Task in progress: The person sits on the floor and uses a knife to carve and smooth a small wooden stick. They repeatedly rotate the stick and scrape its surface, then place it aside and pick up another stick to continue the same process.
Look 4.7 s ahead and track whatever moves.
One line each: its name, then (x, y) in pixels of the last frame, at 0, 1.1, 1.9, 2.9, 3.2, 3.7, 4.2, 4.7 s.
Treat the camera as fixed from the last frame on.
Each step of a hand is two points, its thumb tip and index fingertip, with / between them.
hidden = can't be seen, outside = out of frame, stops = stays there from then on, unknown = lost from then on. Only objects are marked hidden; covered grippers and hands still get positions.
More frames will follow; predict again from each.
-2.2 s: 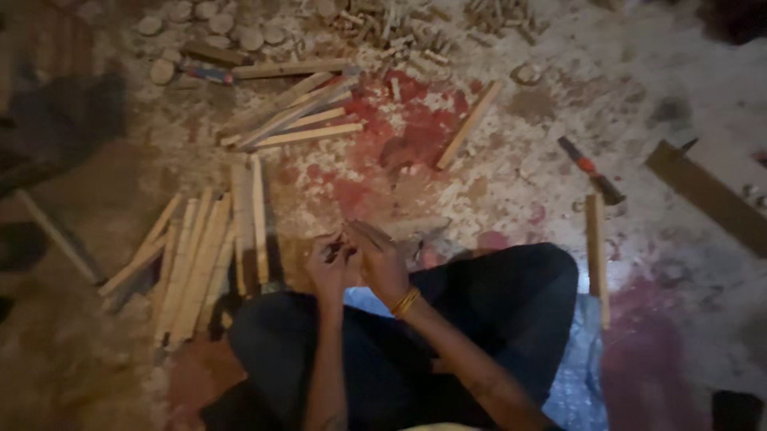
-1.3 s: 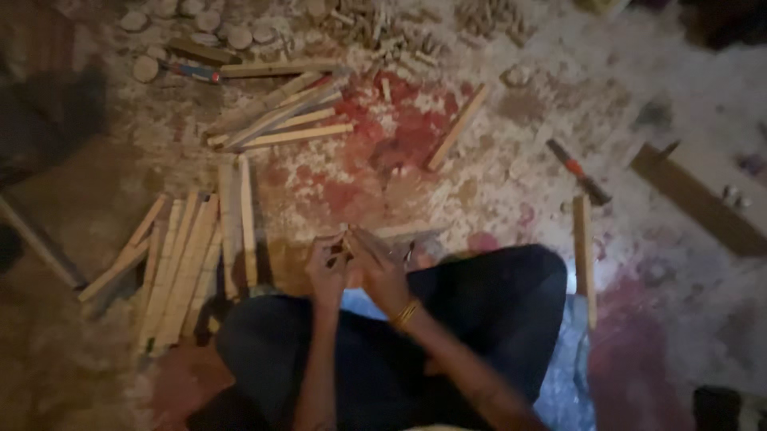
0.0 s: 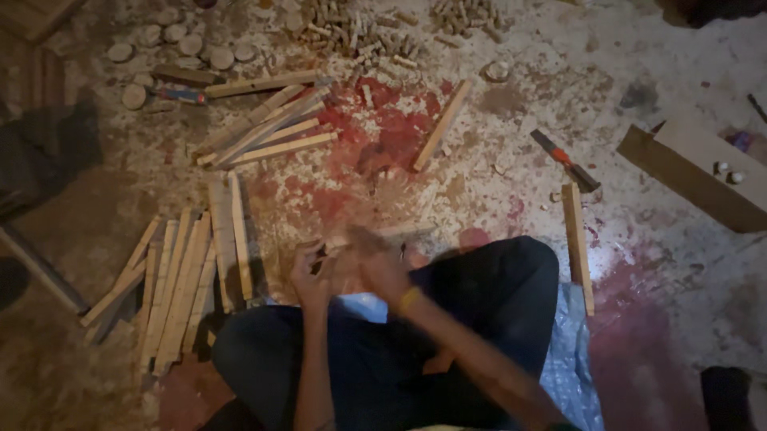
square wooden stick: (383, 237) (369, 232) (366, 234) (371, 242) (375, 239) (376, 235) (364, 233) (359, 238)
small piece of sandpaper: (355, 236) (413, 223) (415, 232) (366, 233) (409, 233) (423, 226) (414, 231) (358, 229)
left hand: (333, 252)/(323, 244) (336, 245)/(326, 232) (330, 245)/(319, 230) (344, 257)/(334, 246) (353, 251)/(345, 237) (350, 242)/(341, 232) (333, 239)/(324, 231) (331, 246)/(325, 232)
right hand: (360, 260)/(353, 234) (413, 235)/(407, 214) (408, 255)/(406, 227) (386, 254)/(378, 233) (408, 244)/(404, 223) (421, 242)/(409, 215) (401, 246)/(398, 228) (378, 254)/(372, 231)

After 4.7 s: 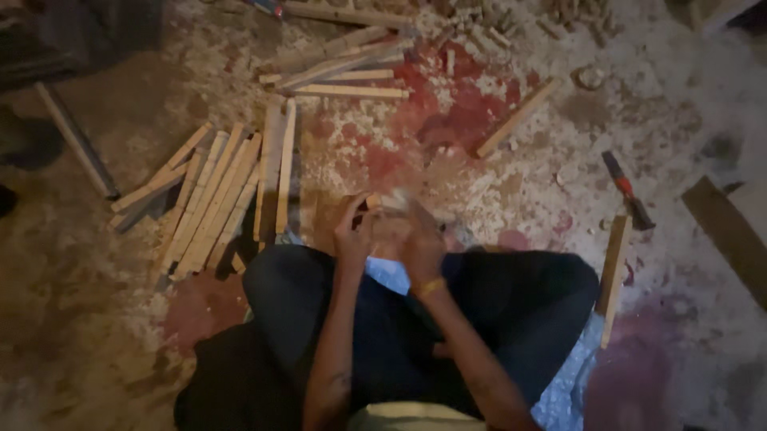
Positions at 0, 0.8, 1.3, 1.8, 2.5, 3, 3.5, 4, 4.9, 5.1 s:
square wooden stick: (401, 208) (410, 206) (402, 208) (411, 210) (410, 206) (419, 213) (402, 201) (427, 205) (388, 204) (383, 201)
small piece of sandpaper: (399, 199) (443, 205) (434, 206) (377, 199) (450, 204) (371, 196) (428, 199) (385, 188) (418, 199) (413, 189)
left hand: (371, 208)/(371, 192) (385, 208)/(378, 193) (373, 209)/(365, 197) (368, 209)/(362, 201) (380, 206)/(372, 192) (377, 219)/(365, 211) (380, 205)/(368, 182) (385, 216)/(371, 191) (389, 212)/(375, 196) (388, 209)/(375, 189)
right hand: (411, 229)/(413, 204) (456, 225)/(446, 201) (441, 225)/(438, 202) (385, 232)/(388, 207) (459, 222)/(453, 202) (396, 234)/(390, 203) (425, 230)/(424, 196) (397, 219)/(394, 191) (420, 209)/(421, 188) (435, 205)/(435, 201)

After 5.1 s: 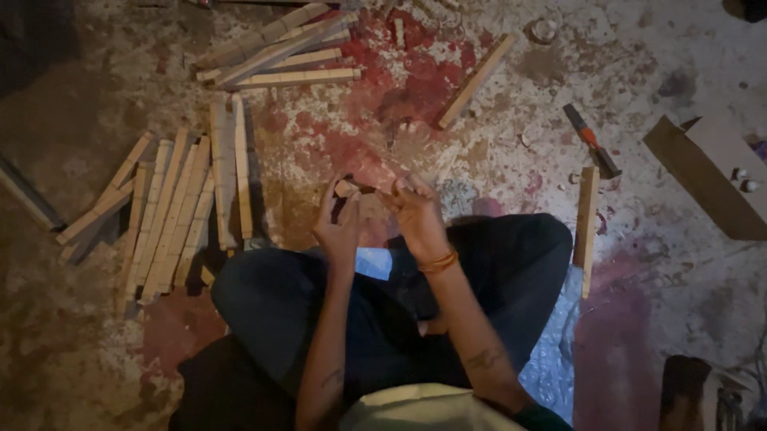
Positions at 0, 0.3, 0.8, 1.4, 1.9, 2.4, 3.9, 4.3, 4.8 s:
square wooden stick: (349, 189) (358, 191) (371, 188) (358, 188) (376, 182) (379, 180) (375, 178) (355, 175) (362, 176)
small piece of sandpaper: (378, 172) (378, 177) (412, 184) (387, 185) (344, 180) (339, 176) (317, 170) (398, 173) (406, 174)
left hand: (356, 197)/(339, 178) (354, 199)/(340, 181) (350, 205)/(335, 188) (337, 200)/(329, 196) (336, 195)/(326, 183) (337, 188)/(329, 184) (330, 191)/(323, 180) (335, 185)/(325, 179) (333, 190)/(325, 187)
right hand: (403, 185)/(403, 182) (385, 191)/(380, 172) (413, 199)/(408, 179) (391, 205)/(387, 181) (365, 204)/(353, 178) (348, 206)/(345, 179) (345, 203)/(334, 174) (395, 179)/(388, 156) (405, 181)/(401, 163)

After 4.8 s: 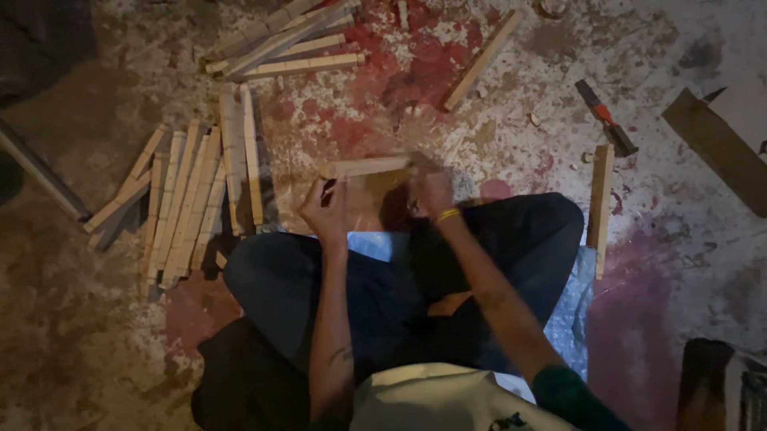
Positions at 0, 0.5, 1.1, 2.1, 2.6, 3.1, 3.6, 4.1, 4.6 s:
square wooden stick: (372, 165) (379, 169) (381, 167) (366, 168) (374, 163) (364, 160) (354, 163) (358, 163) (381, 160)
small piece of sandpaper: (416, 162) (323, 169) (342, 173) (411, 157) (321, 162) (406, 164) (392, 160) (394, 148) (335, 159)
left hand: (343, 180)/(336, 177) (325, 185)/(319, 181) (332, 183)/(323, 179) (332, 184)/(326, 175) (327, 184)/(320, 172) (331, 177)/(322, 168) (331, 182)/(320, 171) (339, 178)/(327, 168) (338, 184)/(332, 172)
right hand: (416, 169)/(411, 151) (350, 198)/(342, 178) (347, 195)/(345, 179) (403, 191)/(414, 150) (341, 224)/(338, 176) (380, 199)/(398, 152) (397, 161)/(391, 148) (406, 144)/(403, 135) (348, 204)/(346, 163)

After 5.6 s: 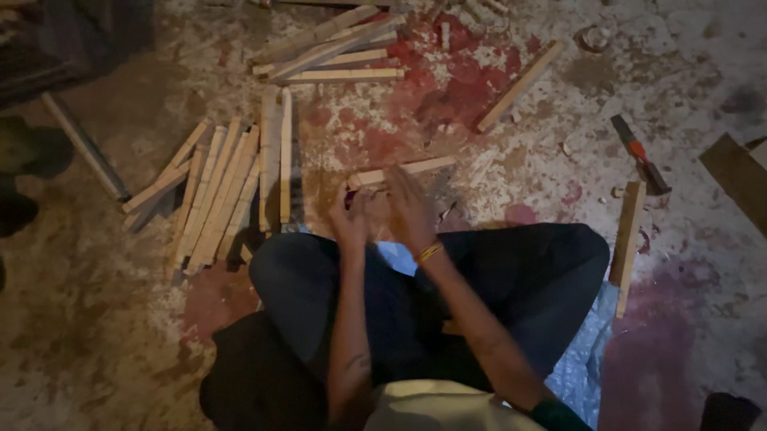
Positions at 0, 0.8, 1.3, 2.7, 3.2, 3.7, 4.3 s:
square wooden stick: (403, 170) (411, 167) (381, 178) (399, 179) (398, 186) (367, 190) (405, 177)
small piece of sandpaper: (392, 172) (369, 177) (414, 164) (439, 164) (449, 166) (414, 175) (420, 170)
left hand: (362, 192)/(358, 183) (366, 187)/(364, 182) (378, 187)/(366, 175) (372, 194)/(364, 178) (363, 205)/(355, 190) (346, 202)/(336, 189) (361, 192)/(358, 184)
right hand: (395, 200)/(389, 168) (372, 195)/(371, 174) (424, 166)/(420, 158) (428, 155)/(436, 158) (439, 162)/(443, 160) (415, 164)/(416, 162) (417, 188)/(415, 166)

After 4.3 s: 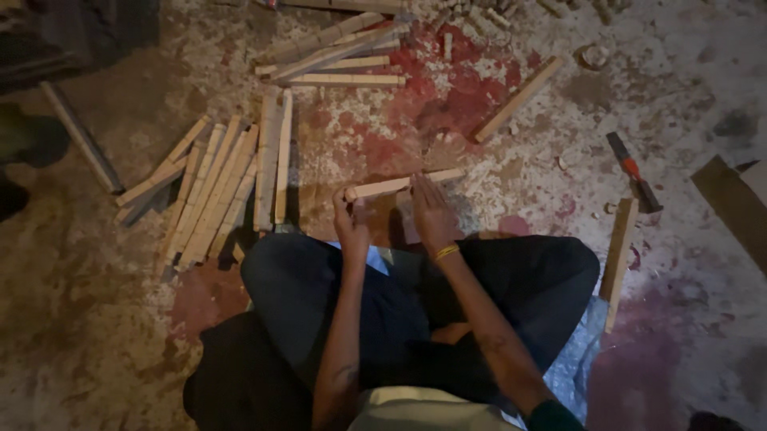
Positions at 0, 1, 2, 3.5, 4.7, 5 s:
square wooden stick: (403, 183) (412, 180) (413, 184) (417, 182) (394, 186) (385, 189)
small piece of sandpaper: (418, 177) (395, 181) (376, 185) (375, 188) (453, 181) (469, 172)
left hand: (358, 197)/(355, 188) (358, 194)/(356, 175) (366, 204)/(362, 184) (366, 205)/(362, 189) (349, 197)/(345, 198) (346, 194)/(340, 186)
right hand: (415, 195)/(414, 173) (391, 212)/(390, 178) (379, 216)/(375, 186) (375, 214)/(377, 185) (441, 193)/(444, 172) (463, 185)/(465, 155)

